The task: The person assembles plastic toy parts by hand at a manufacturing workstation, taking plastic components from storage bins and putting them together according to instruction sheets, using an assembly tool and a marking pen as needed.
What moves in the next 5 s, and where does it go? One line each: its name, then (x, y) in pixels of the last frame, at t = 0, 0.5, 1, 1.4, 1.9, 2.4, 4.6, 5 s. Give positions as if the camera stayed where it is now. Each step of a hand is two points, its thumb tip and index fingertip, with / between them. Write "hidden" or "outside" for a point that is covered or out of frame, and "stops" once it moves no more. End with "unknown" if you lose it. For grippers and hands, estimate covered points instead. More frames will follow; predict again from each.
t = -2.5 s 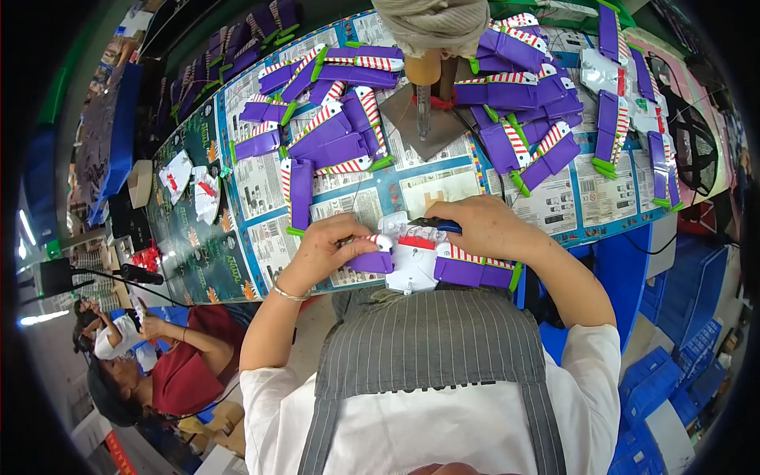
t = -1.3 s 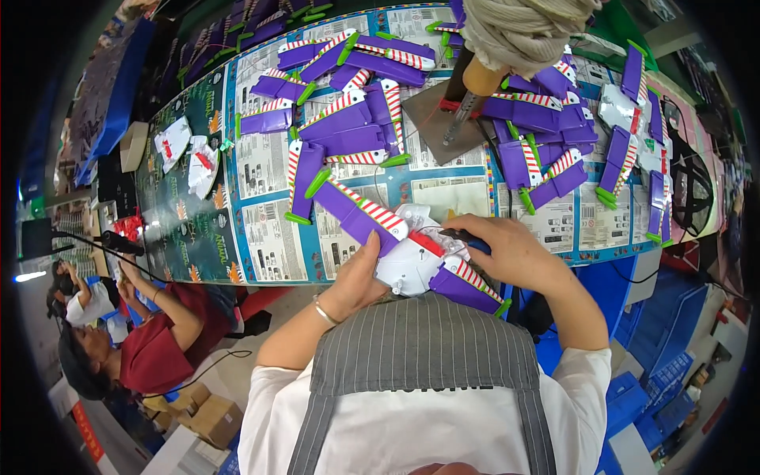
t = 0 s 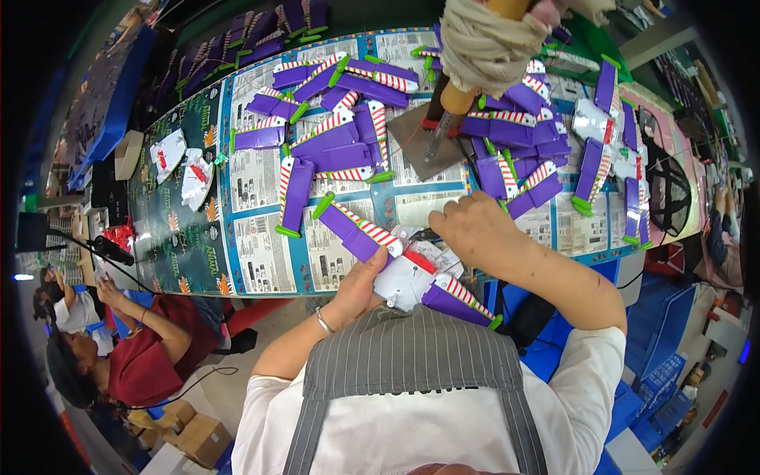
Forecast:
blue-handled cutting pliers: (430, 234) (436, 192) (445, 175) (444, 177) (442, 175) (442, 177) (658, 189) (567, 237)
white toy body with two purple wings: (410, 273) (407, 224) (406, 201) (406, 201) (406, 200) (407, 203) (629, 153) (625, 165)
white toy body with red stripe: (196, 179) (196, 179) (196, 179) (196, 179) (196, 179) (196, 179) (197, 183) (414, 241)
left hand: (378, 248)/(399, 241) (387, 195)/(404, 191) (381, 166)/(399, 165) (382, 165)/(399, 164) (383, 163)/(400, 162) (385, 169)/(403, 166) (200, 203)/(176, 187) (400, 277)/(398, 245)
right hand: (454, 236)/(449, 226) (457, 196)/(453, 190) (463, 187)/(456, 176) (462, 185)/(454, 176) (463, 184)/(453, 174) (463, 187)/(456, 178) (650, 184)/(648, 174) (567, 225)/(563, 206)

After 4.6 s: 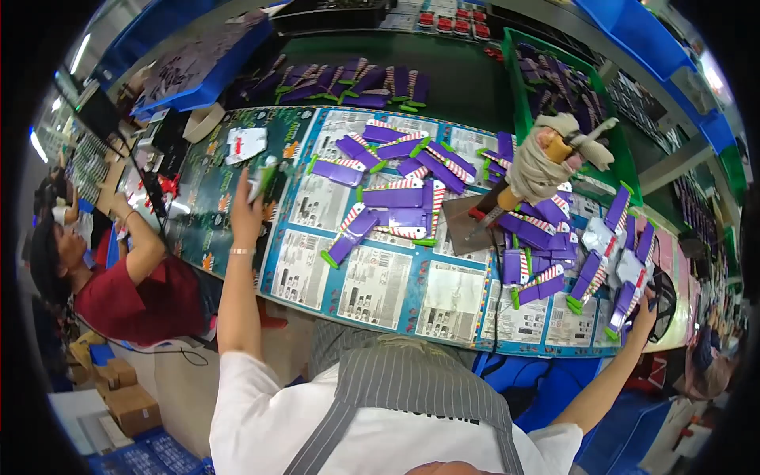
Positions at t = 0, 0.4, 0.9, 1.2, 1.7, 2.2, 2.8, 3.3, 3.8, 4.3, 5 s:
blue-handled cutting pliers: (651, 302) (560, 325) (447, 325) (462, 303) (464, 357) (456, 344) (467, 321) (455, 300) (462, 277) (468, 263) (474, 252)
white toy body with red stripe: (264, 180) (436, 298) (429, 298) (422, 288) (436, 294) (431, 302) (426, 304) (417, 275) (417, 267) (425, 248) (427, 231)
purple striped toy wing: (350, 234) (350, 234) (340, 250) (435, 323) (433, 366) (481, 322) (450, 331) (440, 312) (449, 308) (441, 298) (451, 284)
left hand: (259, 198)/(246, 173) (416, 325)/(424, 297) (351, 240)/(349, 211) (417, 301)/(430, 267) (418, 328)/(425, 324) (424, 302)/(423, 265) (425, 301)/(429, 264) (430, 303)/(431, 275) (431, 290)/(427, 268) (436, 272)/(436, 246) (439, 252)/(437, 235)
right hand: (644, 296)/(644, 288) (562, 315)/(562, 298) (443, 323)/(435, 301) (440, 304)/(439, 284) (451, 362)/(439, 344) (464, 335)/(462, 326) (458, 330)/(456, 300) (450, 303)/(453, 276) (474, 286)/(480, 283) (484, 267)/(481, 263) (483, 262)/(482, 251)

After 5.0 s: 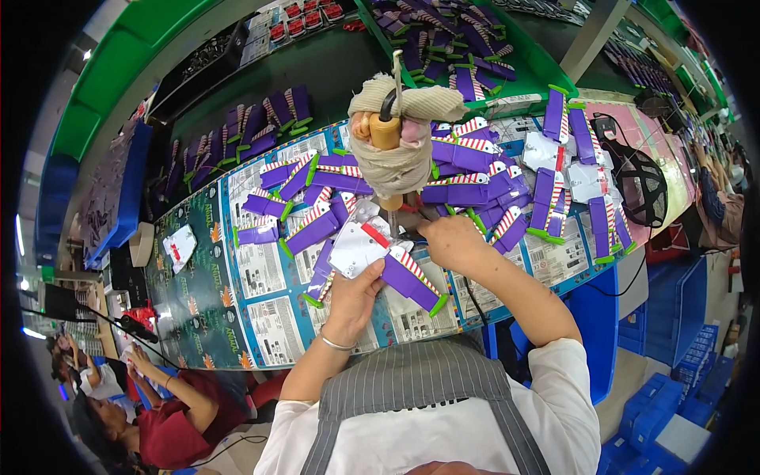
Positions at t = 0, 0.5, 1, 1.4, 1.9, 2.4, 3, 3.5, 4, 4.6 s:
blue-handled cutting pliers: (419, 237) (419, 237) (427, 242) (438, 286) (439, 296) (418, 297) (419, 300) (441, 282) (407, 298) (419, 308)
white toy body with red stripe: (363, 243) (365, 243) (374, 252) (398, 305) (413, 314) (402, 320) (399, 327) (403, 314) (400, 333) (406, 342)
purple striped toy wing: (412, 280) (415, 279) (423, 280) (440, 324) (457, 326) (449, 328) (454, 329) (454, 327) (449, 348) (453, 359)
purple striped toy wing: (322, 273) (322, 273) (322, 273) (318, 261) (328, 338) (349, 330) (357, 325) (342, 301) (340, 312) (344, 324)
left hand: (379, 262)/(372, 244) (383, 262)/(373, 243) (394, 278)/(382, 255) (341, 270)/(336, 245) (349, 322)/(336, 300) (353, 315)/(353, 305) (365, 319)/(362, 309) (339, 336)/(334, 319) (358, 318)/(378, 300) (353, 321)/(389, 306)
right hand: (434, 243)/(428, 233) (435, 241)/(428, 232) (440, 244)/(436, 240) (457, 282)/(455, 278) (438, 299)/(424, 285) (433, 308)/(400, 281) (425, 310)/(415, 294) (431, 291)/(425, 277) (428, 293)/(423, 285) (432, 312)/(430, 302)

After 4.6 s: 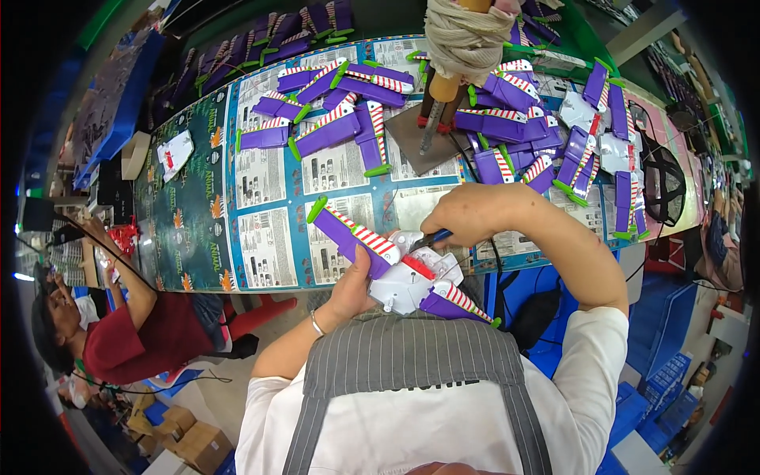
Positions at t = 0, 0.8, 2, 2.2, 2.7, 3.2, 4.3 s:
blue-handled cutting pliers: (432, 239) (434, 233) (437, 169) (439, 168) (437, 169) (438, 165) (457, 225)
white toy body with red stripe: (407, 278) (408, 268) (398, 189) (400, 189) (398, 191) (401, 188) (434, 255)
purple striped toy wing: (457, 304) (458, 297) (442, 235) (444, 234) (444, 237) (451, 232) (483, 282)
purple striped toy wing: (353, 236) (357, 223) (372, 136) (374, 135) (371, 136) (370, 134) (390, 218)
left hand: (357, 243)/(397, 234) (382, 238)/(397, 231) (381, 152)/(395, 152) (381, 151)/(397, 152) (380, 152)/(394, 152) (381, 150)/(398, 150) (207, 154)/(188, 148)
right hand: (446, 245)/(444, 234) (457, 234)/(450, 224) (453, 178)/(443, 171) (454, 178)/(444, 170) (455, 179)/(443, 170) (458, 176)/(447, 168) (473, 226)/(474, 226)

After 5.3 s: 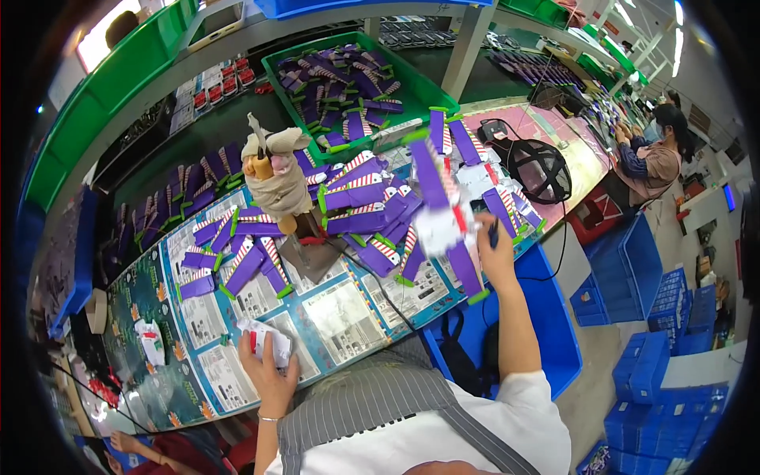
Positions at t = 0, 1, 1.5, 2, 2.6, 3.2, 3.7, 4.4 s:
blue-handled cutting pliers: (493, 233) (505, 158) (428, 242) (460, 256) (375, 339) (358, 324) (357, 324) (338, 320)
white toy body with red stripe: (445, 226) (476, 158) (468, 169) stops
white toy body with red stripe: (266, 342) (275, 330) (284, 327) (281, 325) (272, 325) (302, 329) (303, 333) (293, 321)
purple striped toy wing: (465, 267) (499, 193) (490, 201) stops
purple striped toy wing: (431, 171) (458, 121) (448, 132) stops
purple striped toy wing: (412, 255) (412, 255) (425, 247) (432, 255) (345, 354) (343, 331) (347, 338) (333, 334)
left hand: (291, 361)/(269, 337) (300, 352)/(284, 326) (309, 352)/(296, 325) (310, 355)/(298, 330) (302, 352)/(285, 332) (305, 333)/(288, 306) (305, 336)/(293, 308) (320, 339)/(307, 315)
right hand: (481, 229)/(477, 219) (503, 164)/(505, 149) (431, 250)/(431, 232) (441, 258)/(439, 242) (363, 351)/(346, 340) (358, 327)/(340, 319) (359, 333)/(330, 316) (339, 325)/(320, 301)

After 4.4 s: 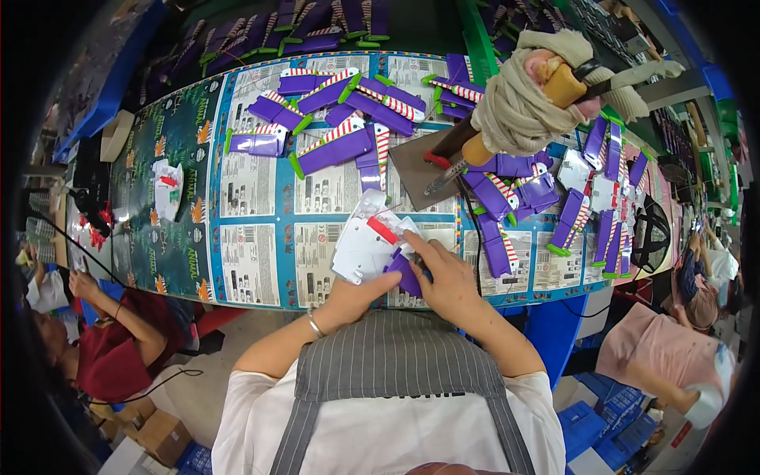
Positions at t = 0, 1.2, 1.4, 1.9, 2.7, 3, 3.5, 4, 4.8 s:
blue-handled cutting pliers: (419, 262) (430, 222) (428, 218) (438, 200) (437, 199) (439, 200) (442, 202) (433, 250) (415, 251)
white toy body with red stripe: (370, 240) (378, 227) (378, 216) (377, 186) (378, 189) (378, 190) (384, 199) (386, 261) (383, 261)
purple striped toy wing: (405, 273) (418, 274) (410, 270) (420, 245) (422, 246) (423, 246) (429, 250) (427, 292) (428, 294)
purple striped toy wing: (332, 148) (332, 148) (332, 148) (332, 148) (332, 148) (332, 148) (332, 148) (339, 134) (333, 277)
left hand: (392, 276)/(383, 236) (397, 250)/(387, 220) (396, 244)/(391, 211) (398, 213)/(391, 188) unknown
right hand: (415, 267)/(412, 232) (452, 225)/(451, 221) (450, 220)/(448, 217) (451, 206)/(450, 201) (451, 210)/(449, 200) (453, 206)/(450, 203) (456, 214)/(454, 208) (452, 250)/(450, 246) (420, 264)/(407, 227)

